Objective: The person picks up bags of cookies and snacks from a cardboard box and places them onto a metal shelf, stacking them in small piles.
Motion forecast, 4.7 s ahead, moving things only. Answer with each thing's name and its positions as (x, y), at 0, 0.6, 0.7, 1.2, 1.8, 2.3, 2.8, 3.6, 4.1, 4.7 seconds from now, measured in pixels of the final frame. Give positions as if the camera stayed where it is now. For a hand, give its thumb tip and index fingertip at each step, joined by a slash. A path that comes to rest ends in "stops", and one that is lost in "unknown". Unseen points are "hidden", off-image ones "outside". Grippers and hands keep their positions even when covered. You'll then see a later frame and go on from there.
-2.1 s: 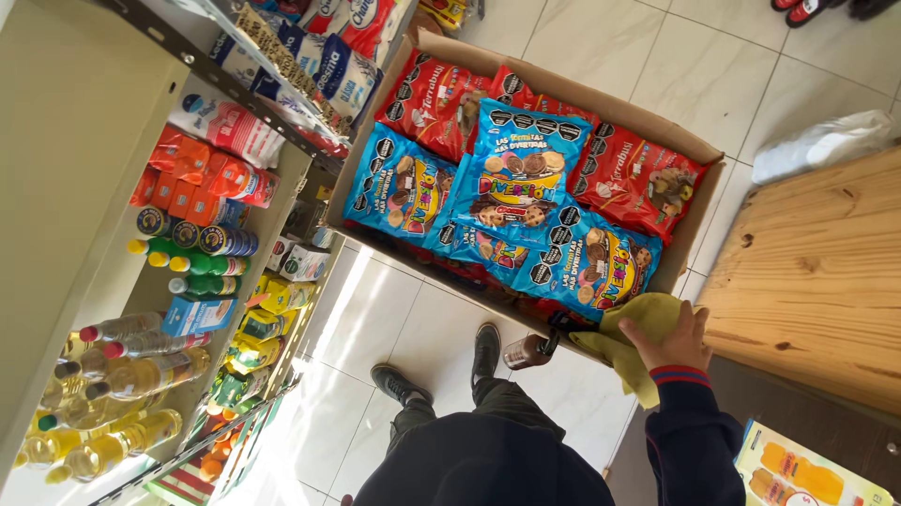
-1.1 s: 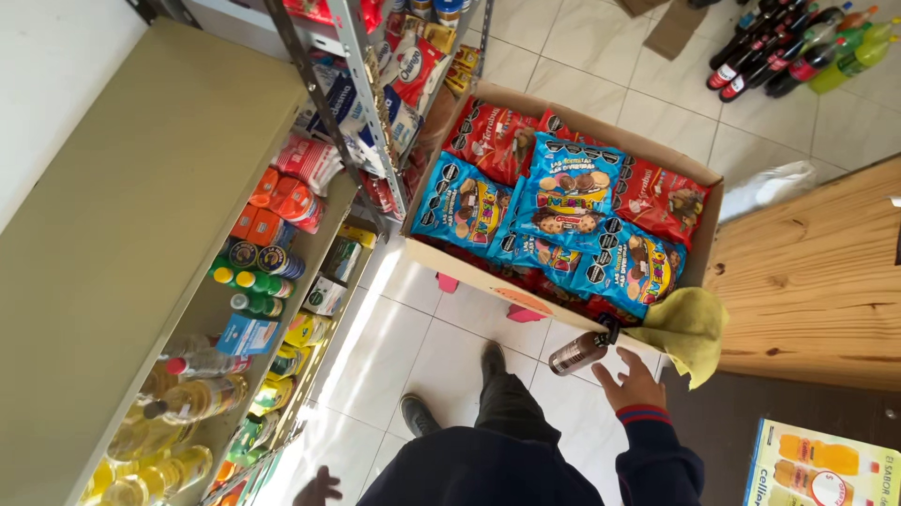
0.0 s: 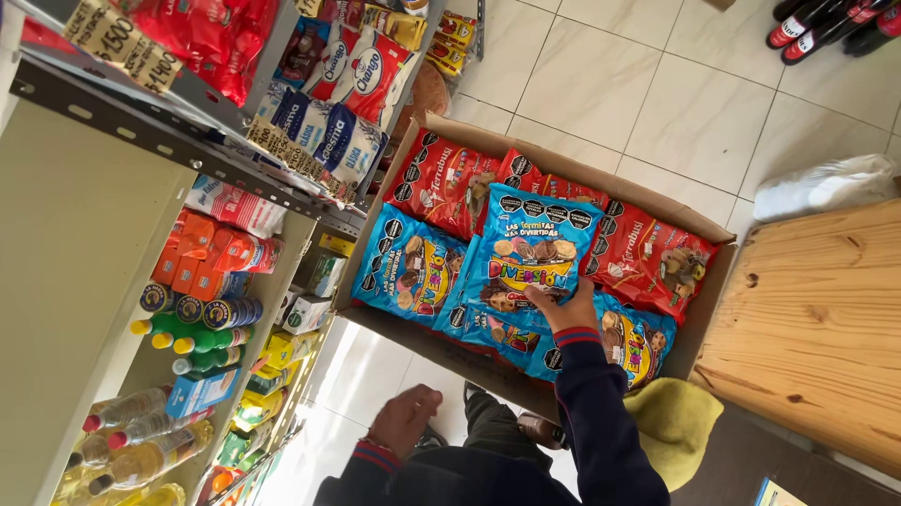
blue Diversión cookie bag: (531, 256) (541, 280) (545, 286) (524, 300) (511, 311) (512, 322) (484, 327) outside hidden hidden
left hand: (435, 393)/(438, 407) (480, 309)/(462, 311) (489, 315)/(470, 317) (481, 306)/(471, 301) (462, 316)/(455, 318) (497, 344)/(478, 307) (456, 383)/(453, 323) unknown
right hand: (530, 287)/(583, 274) (575, 307)/(574, 289) (549, 325)/(589, 297) (520, 343)/(530, 329) (490, 306)/(534, 313) (529, 326)/(533, 322) (515, 317)/(518, 306) outside unknown

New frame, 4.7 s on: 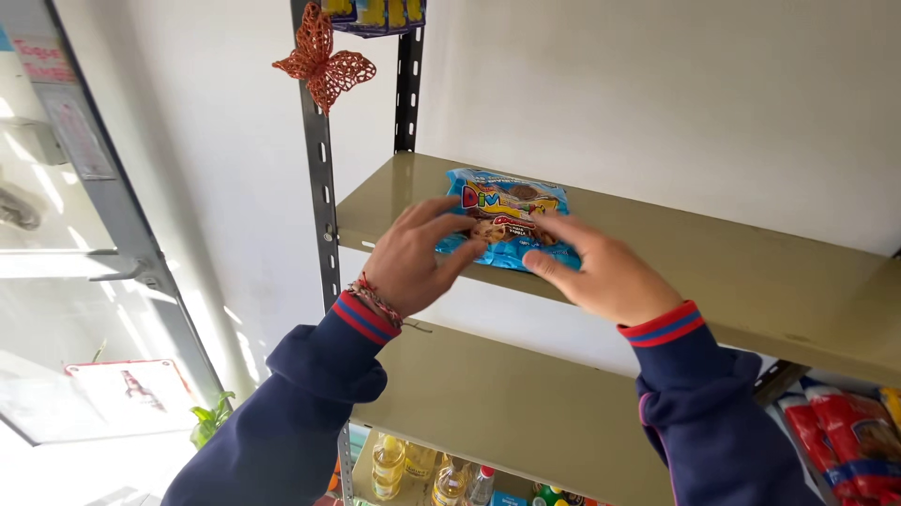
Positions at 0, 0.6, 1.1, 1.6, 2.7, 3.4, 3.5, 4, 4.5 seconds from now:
blue Diversión cookie bag: (507, 218) (484, 203) (473, 200) (439, 179) (435, 158) hidden hidden hidden hidden
left hand: (485, 245)/(474, 224) (469, 249)/(466, 229) (496, 297)/(485, 246) (476, 286)/(451, 221) (491, 349)/(494, 304) outside outside outside outside
right hand: (527, 254)/(532, 217) (494, 173)/(503, 173) (469, 166)/(478, 167) (440, 167)/(463, 155) (511, 301)/(513, 245) outside outside outside outside

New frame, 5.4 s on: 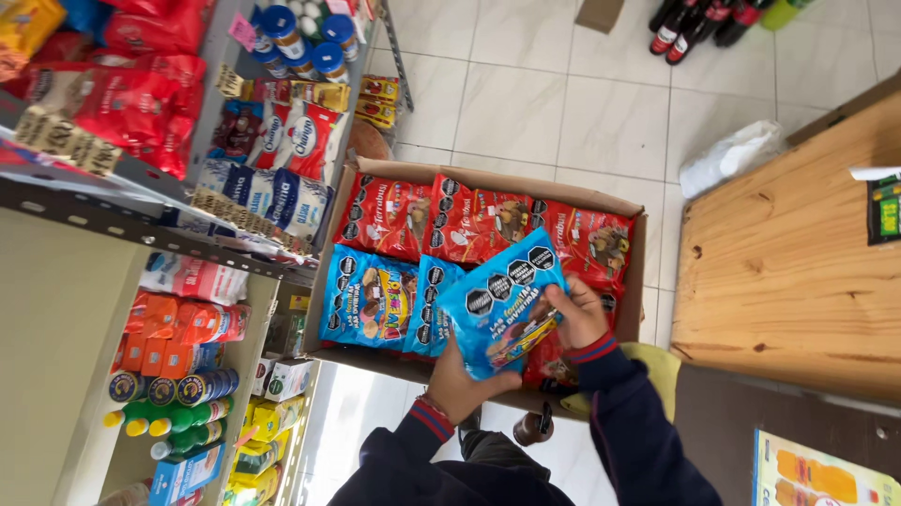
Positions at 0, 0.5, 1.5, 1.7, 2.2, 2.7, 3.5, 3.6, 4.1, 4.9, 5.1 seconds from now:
blue Diversión cookie bag: (507, 306) (467, 318) (429, 329) (407, 333) (308, 365) (23, 405) hidden hidden hidden hidden hidden
left hand: (518, 376)/(486, 309) (465, 309)/(449, 283) (423, 327)/(403, 282) (398, 333)/(376, 284) (289, 369)/(284, 297) outside unknown
right hand: (549, 288)/(553, 297) (531, 283)/(525, 265) (460, 326)/(457, 282) (446, 325)/(442, 277) (383, 335)/(374, 275) (221, 297)/(217, 220) unknown

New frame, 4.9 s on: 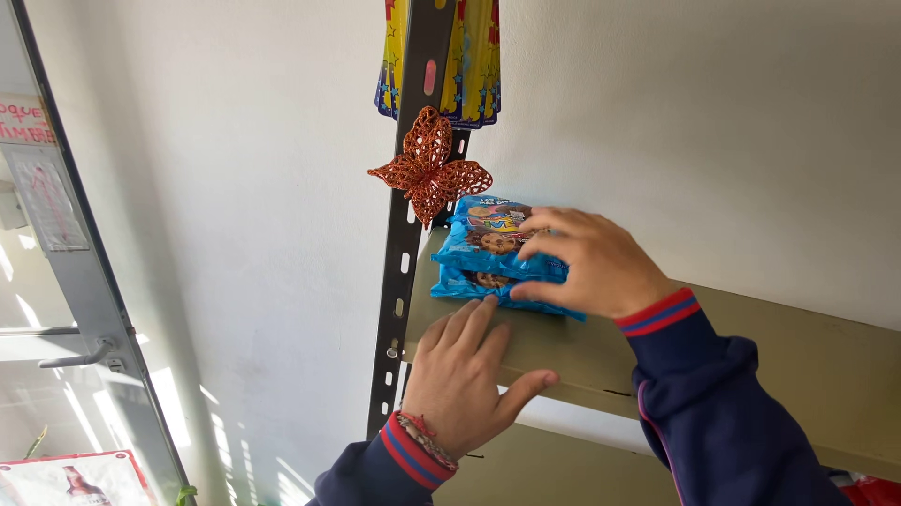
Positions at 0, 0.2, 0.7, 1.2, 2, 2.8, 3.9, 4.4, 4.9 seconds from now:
left hand: (555, 376)/(504, 335) (571, 380)/(511, 323) (569, 374)/(513, 324) (569, 365)/(510, 328) (563, 364)/(502, 322) (615, 420)/(606, 419) outside outside outside
right hand: (516, 297)/(526, 261) (526, 272)/(539, 274) (514, 322)/(526, 231) (501, 303)/(496, 233) (516, 299)/(516, 230) (764, 466)/(770, 467) outside outside outside

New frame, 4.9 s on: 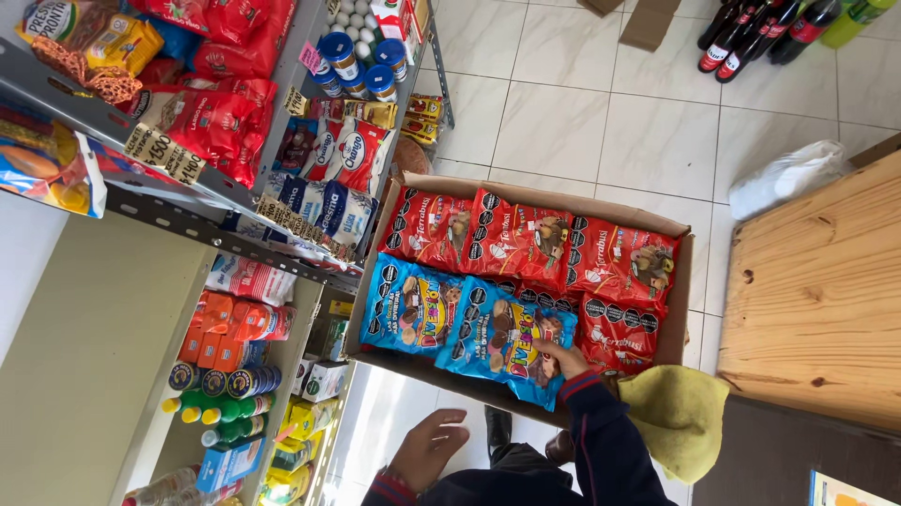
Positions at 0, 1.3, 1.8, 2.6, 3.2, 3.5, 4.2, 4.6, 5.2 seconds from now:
blue Diversión cookie bag: (507, 342) (482, 343) (478, 349) (310, 290) outside hidden hidden hidden hidden
left hand: (465, 427)/(465, 416) (486, 358)/(466, 323) (478, 362)/(454, 322) (288, 347)/(220, 259) unknown
right hand: (533, 340)/(531, 338) (500, 364)/(509, 311) (516, 354)/(515, 317) (354, 280)/(352, 212) outside unknown

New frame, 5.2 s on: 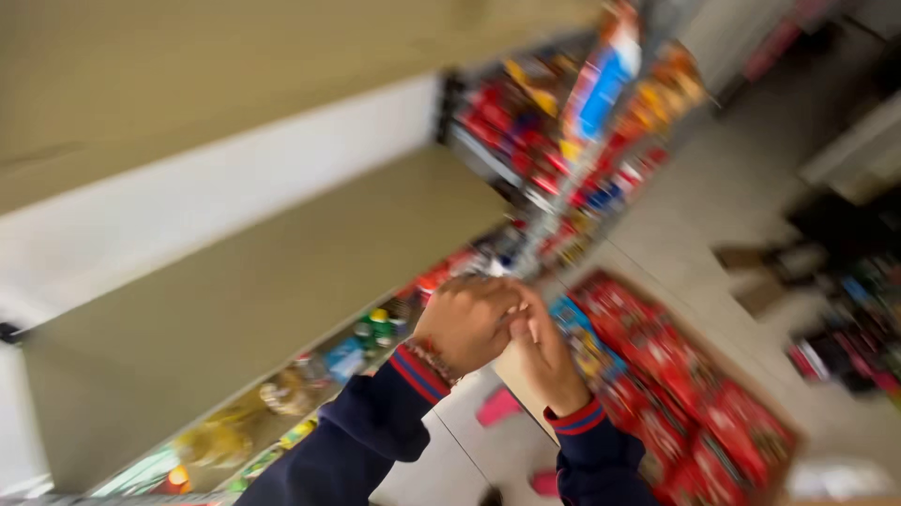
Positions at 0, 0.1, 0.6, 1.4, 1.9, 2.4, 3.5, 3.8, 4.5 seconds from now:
blue Diversión cookie bag: (588, 344) (588, 344) (588, 344) (602, 360) (624, 315) (472, 272) outside outside outside
left hand: (524, 316)/(512, 310) (559, 363)/(543, 370) (600, 407)/(600, 410) (608, 373)/(563, 376) (611, 331)/(590, 311) (454, 297)/(437, 261) outside outside outside
right hand: (517, 320)/(502, 283) (571, 366)/(555, 331) (614, 390)/(621, 389) (618, 382)/(610, 394) (662, 365)/(617, 369) (496, 299)/(473, 239) outside outside outside

